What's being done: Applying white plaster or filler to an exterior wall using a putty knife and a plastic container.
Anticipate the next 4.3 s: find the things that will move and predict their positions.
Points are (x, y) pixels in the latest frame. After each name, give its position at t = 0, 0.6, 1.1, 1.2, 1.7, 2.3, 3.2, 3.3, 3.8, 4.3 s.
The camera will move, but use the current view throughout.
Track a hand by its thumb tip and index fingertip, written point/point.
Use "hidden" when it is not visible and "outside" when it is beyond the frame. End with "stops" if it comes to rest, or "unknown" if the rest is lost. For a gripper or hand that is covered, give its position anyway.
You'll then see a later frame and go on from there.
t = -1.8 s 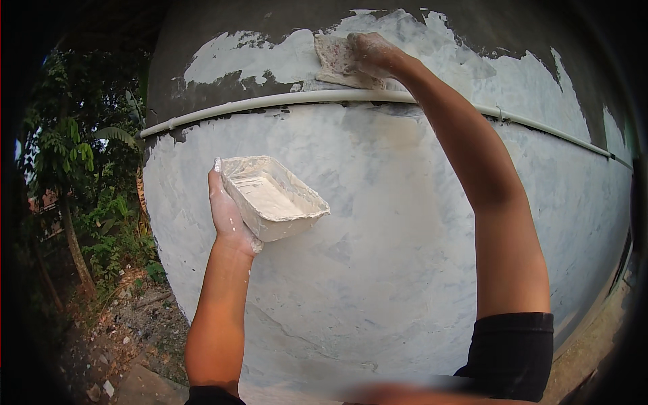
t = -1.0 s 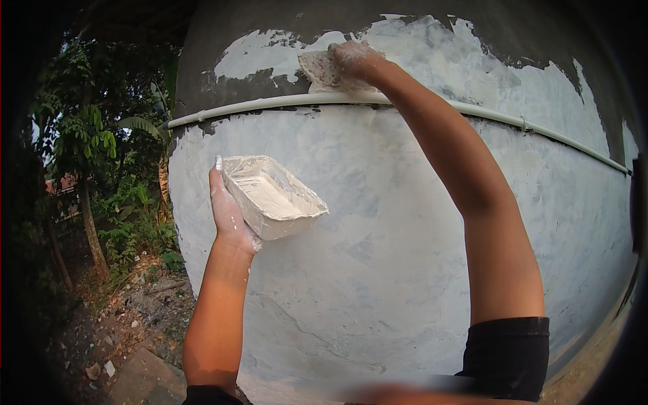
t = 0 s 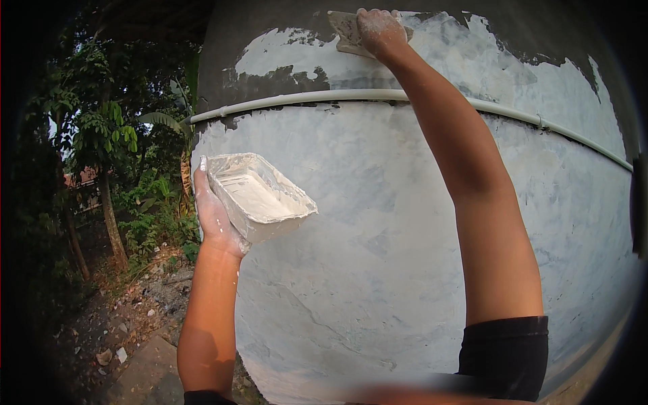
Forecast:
rectangular plastic plaster container: (257, 194) (282, 192) (353, 188) (361, 189) (402, 187) (404, 192) (378, 189) (380, 190) (381, 195) (351, 193)
flat plaster-covered putty knife: (358, 33) (438, 41) (447, 59) (471, 64) (457, 56) (478, 65) (482, 81) (486, 69) (481, 81) (447, 53)
left hand: (204, 164)/(240, 154) (230, 160)/(268, 154) (306, 148)/(341, 147) (316, 150)/(350, 148) (352, 141)/(387, 143) (357, 151)/(393, 151) (330, 150)/(362, 147) (336, 150)/(368, 147) (337, 155)/(370, 150) (304, 155)/(339, 150)
right hand: (366, 34)/(360, 23) (447, 36)/(449, 30) (458, 66)/(459, 53) (484, 66)/(486, 54) (463, 63)/(475, 48) (488, 56)/(495, 48) (495, 89)/(481, 55) (497, 76)/(486, 48) (493, 85)/(486, 54) (459, 63)/(459, 39)

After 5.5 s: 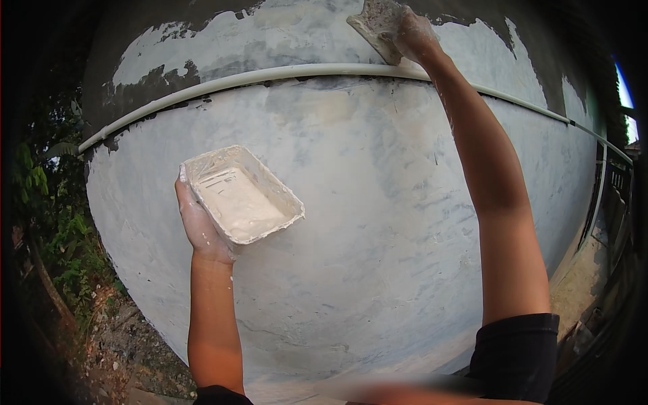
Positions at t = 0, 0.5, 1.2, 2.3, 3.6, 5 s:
rectangular plastic plaster container: (242, 194) (233, 195) (232, 205) (229, 339) (236, 347) (232, 361)
flat plaster-covered putty knife: (380, 29) (279, 13) (306, 27) (298, 302) (240, 318) (256, 298)
left hand: (183, 173)/(215, 155) (168, 173)/(206, 152) (177, 184)/(210, 167) (186, 348)/(200, 319) (195, 351)/(208, 325) (187, 366)/(199, 343)
right hand: (386, 17)/(386, 12) (287, 17)/outside (317, 30)/(328, 15) (295, 309)/(296, 286) (257, 323)/(258, 309) (262, 300)/(256, 287)

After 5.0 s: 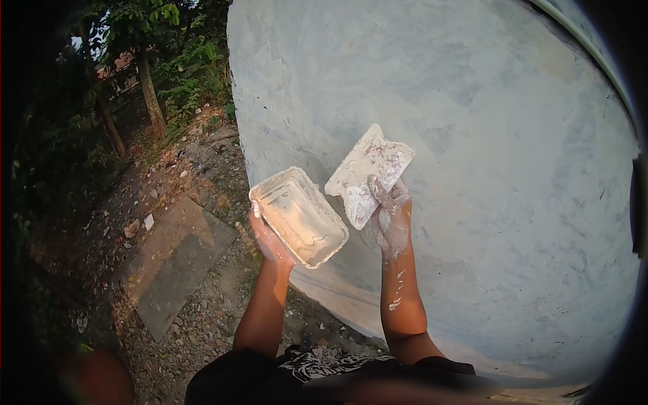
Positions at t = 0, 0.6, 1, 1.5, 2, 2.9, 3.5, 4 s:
rectangular plastic plaster container: (299, 218) (309, 208) (296, 205) (305, 165) (348, 56) (334, 55) (332, 55) (309, 57)
flat plaster-covered putty knife: (369, 174) (401, 184) (351, 212) (378, 122) outside outside outside outside
left hand: (250, 199)/(279, 183) (264, 187)/(311, 166) (264, 186)/(299, 171) (253, 137)/(292, 121) (289, 23)/(344, 13) (276, 23)/(325, 12) (266, 22)/(314, 10) (247, 27)/(294, 12)
right hand: (374, 179)/(375, 163) (397, 187)/(404, 172) (364, 216)/(362, 201) (383, 128)/(387, 112) unknown

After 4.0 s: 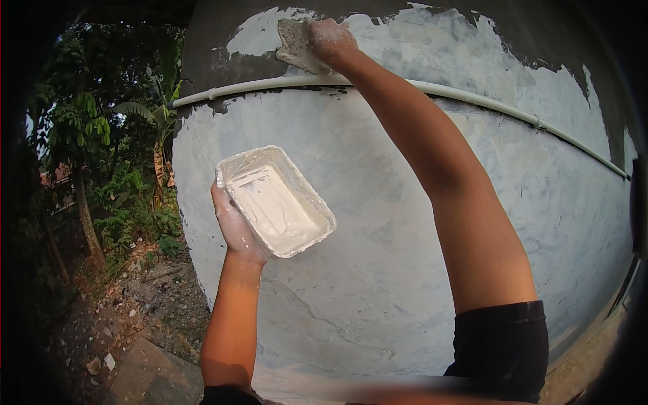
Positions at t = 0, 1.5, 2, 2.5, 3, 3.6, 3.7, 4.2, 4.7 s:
rectangular plastic plaster container: (276, 201) (268, 201) (267, 204) (273, 204) (354, 207) (478, 273) (483, 276) (495, 287) (482, 309)
flat plaster-covered putty knife: (302, 47) (317, 43) (335, 31) (382, 12) (446, 44) (503, 280) (511, 292) (514, 306) (509, 297)
left hand: (218, 175)/(256, 159) (209, 176)/(249, 157) (208, 180)/(248, 160) (222, 175)/(261, 159) (304, 175)/(342, 164) (451, 235)/(476, 235) (460, 241)/(483, 243) (479, 259)/(497, 258) (467, 285)/(482, 278)
right hand: (318, 36)/(314, 29) (337, 32)/(335, 27) (354, 25)/(352, 15) (401, 7)/(400, 4) (461, 31)/(466, 22) (509, 279)/(503, 272) (515, 292)/(508, 284) (515, 310)/(512, 302) (516, 297)/(511, 294)

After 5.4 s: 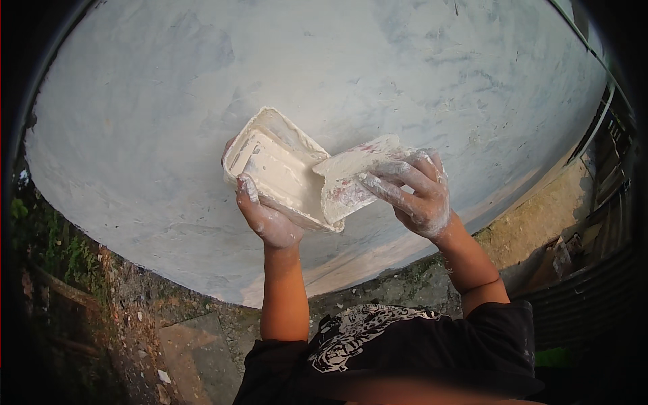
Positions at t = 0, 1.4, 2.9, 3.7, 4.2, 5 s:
rectangular plastic plaster container: (282, 170) outside (137, 10) (104, 39) outside (106, 30)

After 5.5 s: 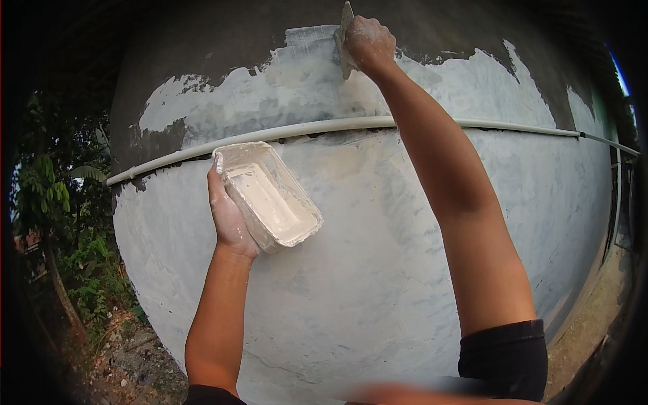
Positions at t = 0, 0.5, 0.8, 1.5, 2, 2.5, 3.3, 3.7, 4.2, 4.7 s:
rectangular plastic plaster container: (267, 195) (276, 188) (265, 183) (306, 186) (293, 192) (293, 186) (271, 183) (260, 187) (285, 192) (294, 190)
flat plaster-covered putty knife: (346, 40) (369, 46) (402, 37) (408, 41) (399, 66) (389, 32) (431, 55) (450, 62) (443, 83) (295, 51)
left hand: (217, 161)/(259, 150) (222, 148)/(266, 140) (212, 143)/(258, 133) (259, 147)/(301, 140) (246, 153)/(289, 145) (244, 144)/(288, 136) (212, 151)/(250, 136) (206, 152)/(245, 139) (228, 161)/(266, 145) (242, 155)/(281, 145)
right hand: (351, 39)/(356, 36) (384, 48)/(391, 48) (405, 35)/(414, 34) (414, 36)/(417, 30) (404, 64)/(420, 67) (400, 42)/(408, 36) (427, 62)/(436, 58) (447, 68)/(458, 65) (441, 82)/(457, 88) (312, 60)/(318, 50)

